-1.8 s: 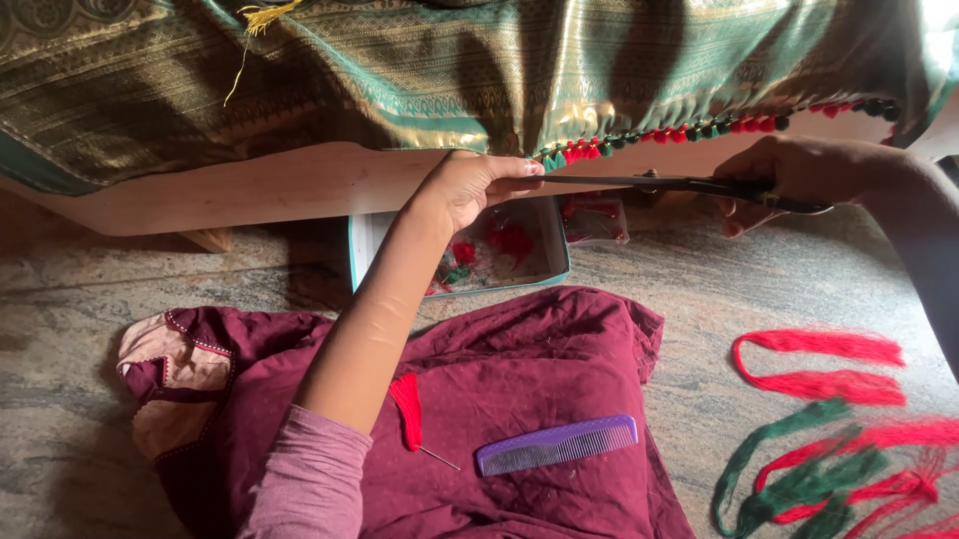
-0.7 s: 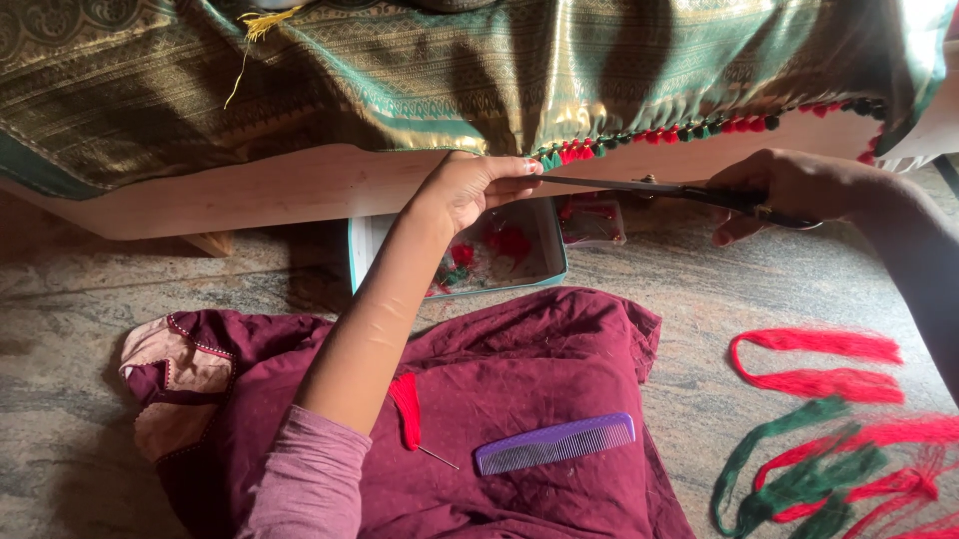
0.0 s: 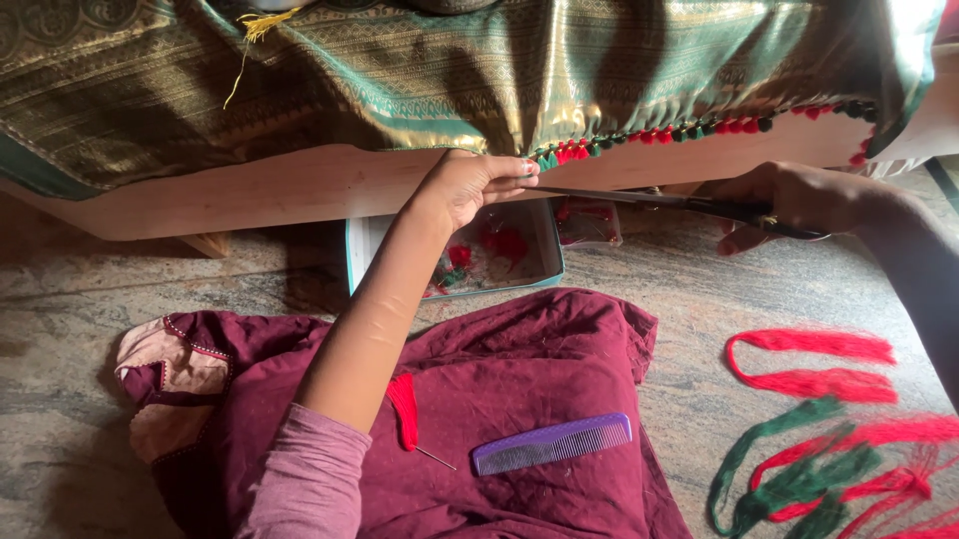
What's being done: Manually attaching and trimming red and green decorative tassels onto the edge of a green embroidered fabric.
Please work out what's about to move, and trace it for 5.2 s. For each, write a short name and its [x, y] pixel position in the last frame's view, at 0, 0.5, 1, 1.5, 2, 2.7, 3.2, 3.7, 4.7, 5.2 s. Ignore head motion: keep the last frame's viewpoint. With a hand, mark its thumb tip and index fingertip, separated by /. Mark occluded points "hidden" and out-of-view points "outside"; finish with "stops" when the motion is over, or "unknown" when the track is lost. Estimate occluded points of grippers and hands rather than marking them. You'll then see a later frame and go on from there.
large black-handled scissors: [674, 202] [669, 195] [678, 207] [671, 198] [680, 217] [556, 493] [555, 485] stops
left hand: [523, 163]/[528, 167] [528, 163]/[531, 164] [526, 162]/[529, 164] [533, 164]/[534, 164] [530, 160]/[529, 161] [527, 171]/[540, 177] [523, 175]/[538, 179] [527, 190]/[527, 195] [552, 156]/[545, 153] [535, 145]/[540, 161]
right hand: [715, 249]/[688, 203] [714, 240]/[696, 210] [721, 254]/[700, 212] [716, 240]/[690, 203] [713, 264]/[696, 226] [606, 523]/[606, 492] [561, 220]/[554, 209] [532, 168]/[519, 176] [567, 159]/[564, 166] [579, 309]/[578, 309]

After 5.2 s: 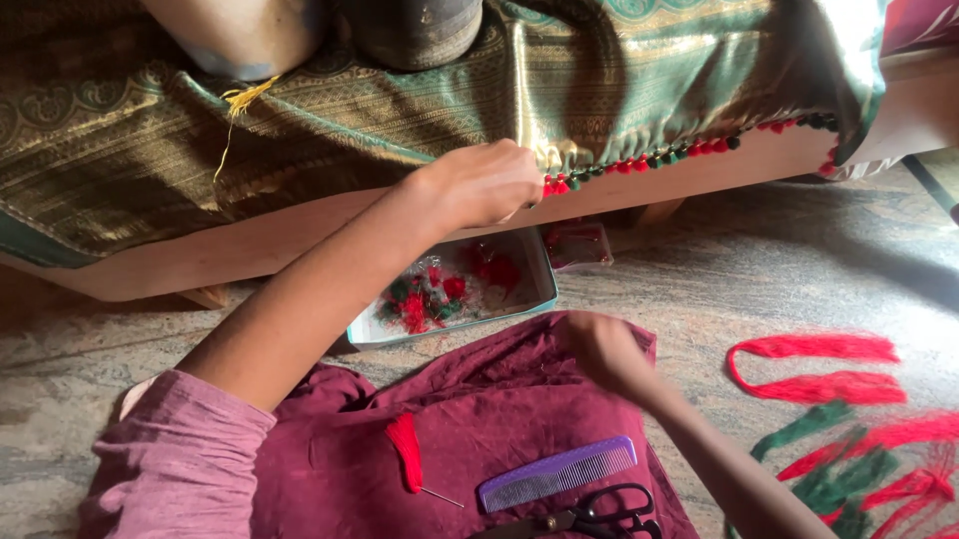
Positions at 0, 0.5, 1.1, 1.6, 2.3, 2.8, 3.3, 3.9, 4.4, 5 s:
large black-handled scissors: [565, 521] [565, 521] [637, 370] [635, 247] [630, 239] [633, 244] [635, 239] [634, 233] [636, 234] [632, 224]
left hand: [508, 189]/[515, 203] [541, 181]/[548, 181] [532, 156]/[542, 161] [522, 152]/[536, 152] [520, 154]/[535, 151] [521, 155]/[533, 154] [519, 155]/[531, 152] [517, 155]/[527, 154] stops
right hand: [571, 339]/[570, 338] [627, 535]/[617, 515] [640, 410]/[646, 403] [627, 317]/[671, 315] [626, 305]/[667, 305] [633, 308]/[670, 308] [631, 314]/[676, 307] [636, 300]/[676, 294] [638, 311]/[672, 295] [643, 294]/[675, 278]

